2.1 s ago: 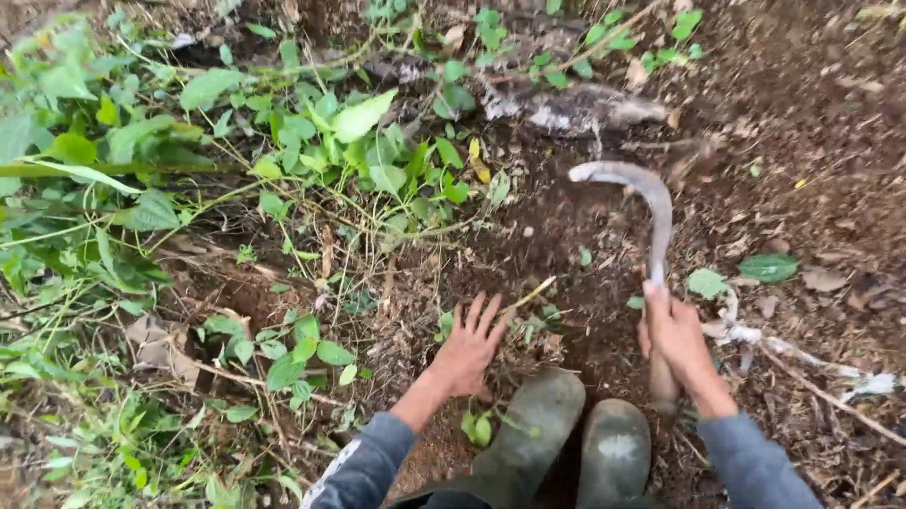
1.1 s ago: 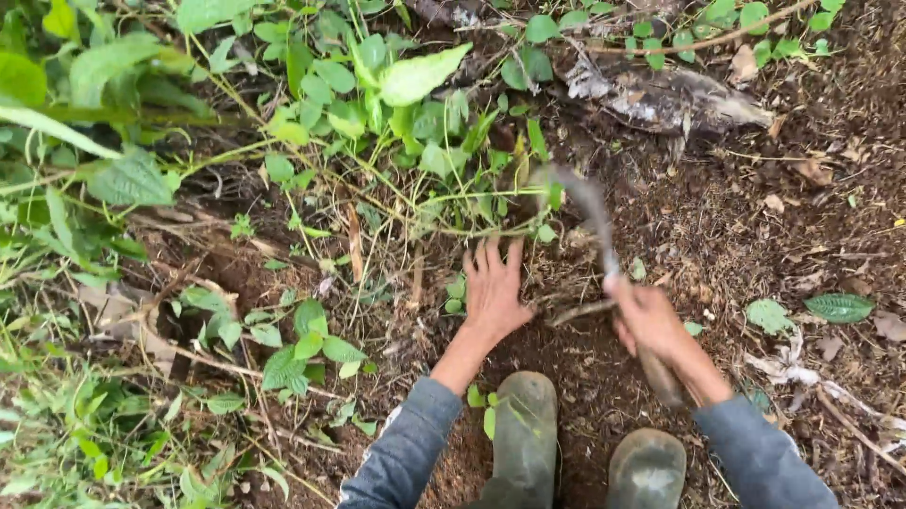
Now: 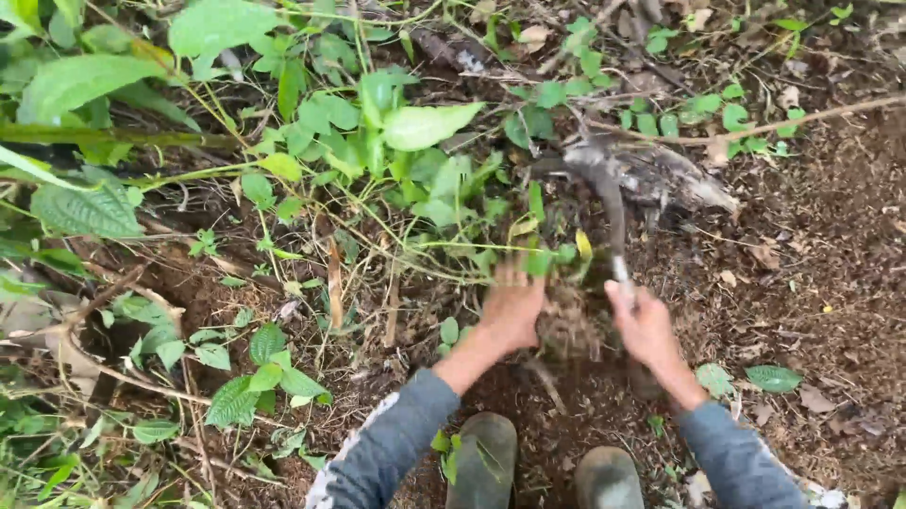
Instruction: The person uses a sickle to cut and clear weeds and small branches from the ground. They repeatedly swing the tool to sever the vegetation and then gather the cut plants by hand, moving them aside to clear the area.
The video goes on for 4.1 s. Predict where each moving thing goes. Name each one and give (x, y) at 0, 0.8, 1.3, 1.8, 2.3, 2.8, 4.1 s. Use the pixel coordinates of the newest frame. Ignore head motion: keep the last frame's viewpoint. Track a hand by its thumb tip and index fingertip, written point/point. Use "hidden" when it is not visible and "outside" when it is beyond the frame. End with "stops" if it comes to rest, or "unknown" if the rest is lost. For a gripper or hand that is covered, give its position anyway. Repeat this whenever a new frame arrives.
curved sickle with wooden handle: (619, 247) (587, 401) (478, 390) (561, 347) (617, 410) (502, 463) outside
large clump of dry leaves and twigs: (569, 322) (543, 420) (480, 452) (433, 435) (404, 425) (397, 425) outside
left hand: (535, 348)/(544, 255) (501, 407)/(518, 374) (459, 469)/(447, 433) (381, 470)/(393, 430) (400, 475)/(342, 382) (393, 454)/(342, 385) outside
right hand: (610, 292)/(616, 320) (618, 446)/(640, 474) (496, 434)/(526, 431) (579, 400)/(575, 414) (630, 489)/(640, 502) (492, 490)/outside outside

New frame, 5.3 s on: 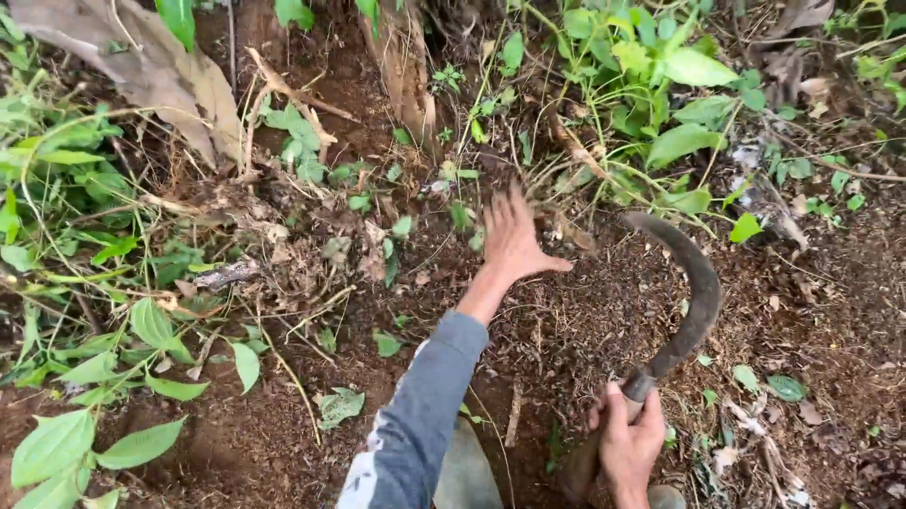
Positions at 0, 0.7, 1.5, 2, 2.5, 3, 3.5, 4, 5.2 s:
curved sickle with wooden handle: (668, 356) (583, 344) (569, 397) (663, 388) (617, 368) (552, 317) (683, 313) (649, 246) (611, 299)
small handful of dry stems: hidden (544, 249) (469, 306) (571, 327) (394, 281) (503, 289) (577, 273) (585, 239) (493, 291)
left hand: (573, 268)/(512, 182) (517, 269)/(546, 255) (427, 320)/(445, 303) (597, 375)/(562, 305) (422, 288)/(397, 300) (487, 308)/(494, 246) (551, 278)/(605, 233) (559, 252)/(589, 237) (462, 256)/(503, 259)
right hand: (613, 389)/(615, 389) (566, 387)/(569, 395) (568, 436)/(573, 444) (617, 419)/(618, 435) (589, 405)/(597, 425) (528, 350)/(535, 365) (628, 340)/(625, 347) (621, 283)/(627, 293) (595, 341)/(599, 351)

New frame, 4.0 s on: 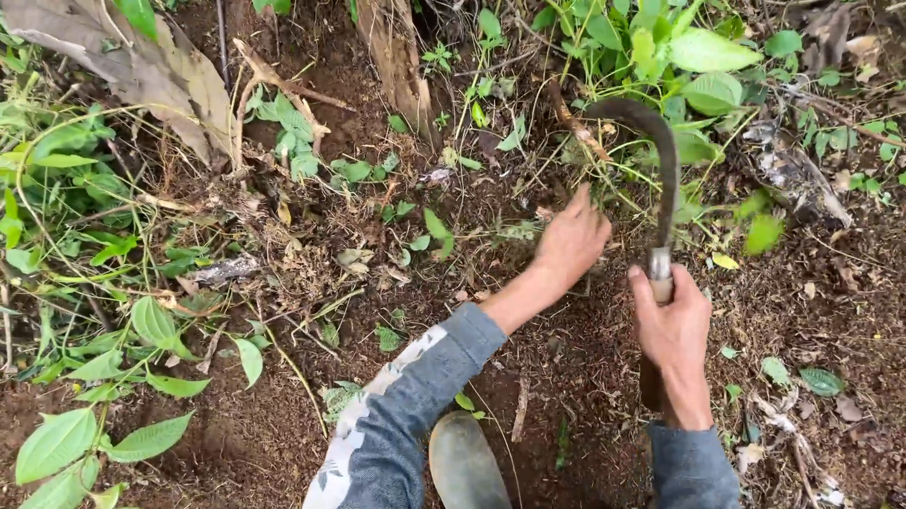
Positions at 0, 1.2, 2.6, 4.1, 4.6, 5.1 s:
curved sickle with wooden handle: (664, 233) (624, 290) (571, 336) (697, 325) (837, 244) (790, 287)
chunk of gray rotten wood: (793, 173) (793, 173) (793, 173) (793, 173) (793, 173) (712, 253)
small handful of dry stems: (595, 226) (494, 284) (429, 284) hidden hidden hidden
left hand: (566, 241)/(599, 224) (461, 248)/(505, 250) (432, 285)/(442, 276) (483, 326)/(468, 277) unknown
right hand: (632, 275)/(639, 286) (606, 336)/(610, 346) (568, 371)/(583, 376) (762, 392)/(771, 396) (819, 278)/(810, 281) (787, 326)/(789, 335)

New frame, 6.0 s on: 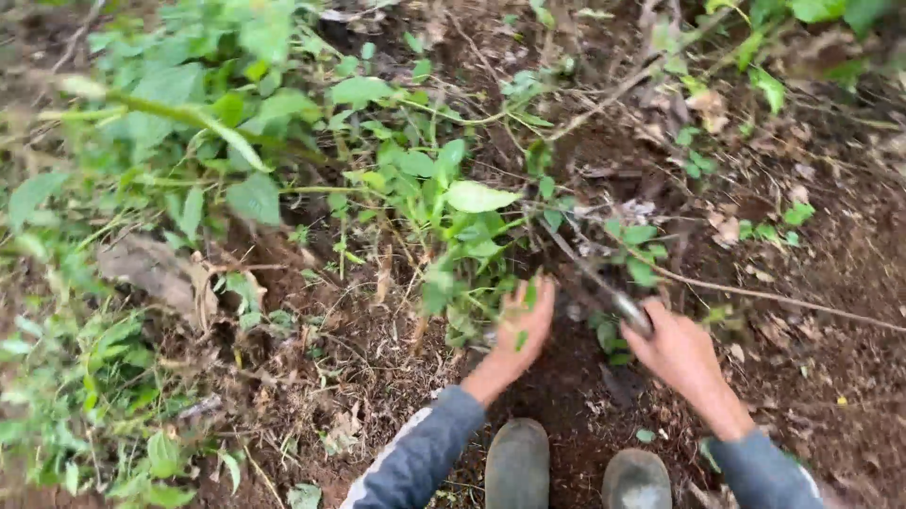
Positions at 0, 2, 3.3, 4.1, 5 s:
curved sickle with wooden handle: (606, 290) (707, 408) (581, 215) (522, 250) (568, 246)
bunch of leafy green weeds: (453, 233) (453, 233) (416, 248) (430, 290) (443, 301)
left hand: (523, 311)/(542, 286) (524, 358)/(524, 349) (427, 275)/(422, 257) (467, 324)/(458, 303) (437, 281)/(397, 247)
right hand: (629, 339)/(642, 321) (692, 447)/(718, 459) (570, 305)/(585, 328) (545, 316)/(562, 334) (589, 328)/(603, 324)

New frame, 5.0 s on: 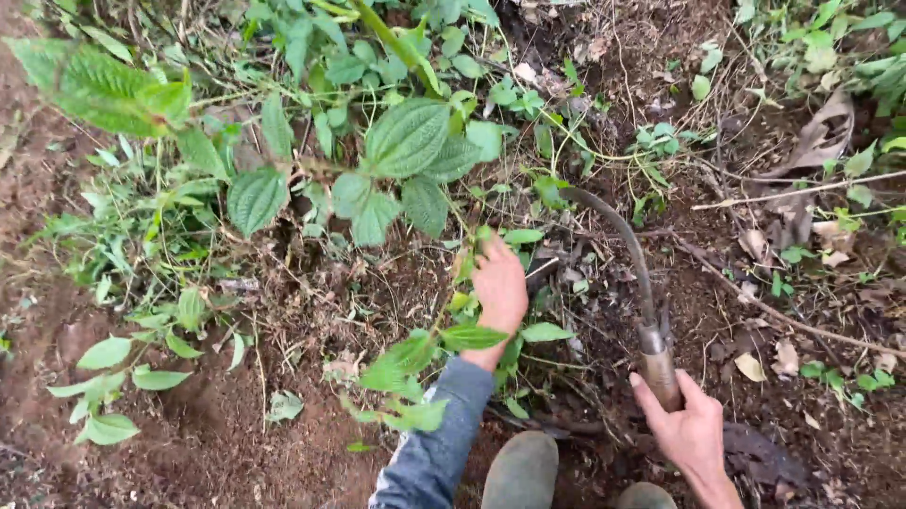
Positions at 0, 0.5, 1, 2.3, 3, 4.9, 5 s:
curved sickle with wooden handle: (648, 304) (553, 322) (663, 430) (663, 436) (624, 384) (693, 432) (694, 399)
bunch of leafy green weeds: (503, 297) (498, 351) (532, 383) (513, 401) (528, 358) (560, 413) (544, 411)
left hand: (503, 276)/(485, 230) (505, 337)/(502, 334) (562, 419)/(556, 412) (521, 403)/(524, 409) (529, 335)/(537, 315) (555, 412)/(559, 402) (545, 398)/(556, 389)
right hand: (634, 386)/(646, 388) (576, 381)/(596, 389) (649, 456)/(670, 440) (666, 480)/(681, 481) (630, 447)/(645, 455) (691, 481)/(700, 493) (685, 437)/(704, 445)

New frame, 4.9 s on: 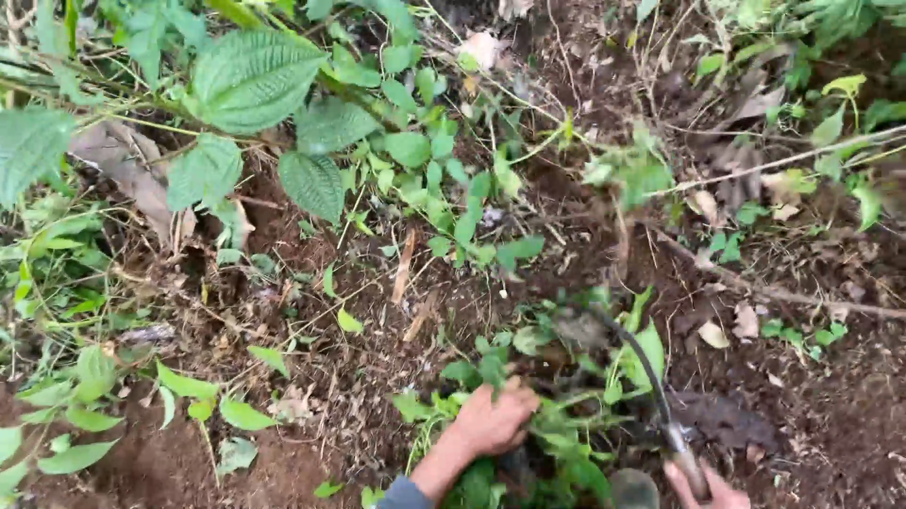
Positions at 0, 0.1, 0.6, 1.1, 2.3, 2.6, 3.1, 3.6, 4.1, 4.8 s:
curved sickle with wooden handle: (665, 414) (664, 384) (606, 355) (631, 335) (688, 491) (744, 444) (728, 450) (713, 455) (633, 425) (621, 460)
bunch of leafy green weeds: (531, 417) (515, 416) (501, 380) (509, 375) (557, 369) (540, 394) (519, 415) (525, 409) (498, 419) (533, 411)
left hand: (525, 423)/(528, 410) (513, 408)/(523, 395) (469, 356)/(480, 300) (495, 325)/(526, 323) (570, 333)/(589, 321) (543, 368)/(541, 372) (504, 401)/(522, 382) (529, 365)/(527, 382) (484, 398)/(477, 412) (539, 367)/(601, 339)
right hand: (669, 468)/(679, 476) (659, 428)/(678, 429) (610, 412)/(621, 409) (635, 404)/(643, 408) (712, 508)/outside (700, 480)/(697, 484) unknown

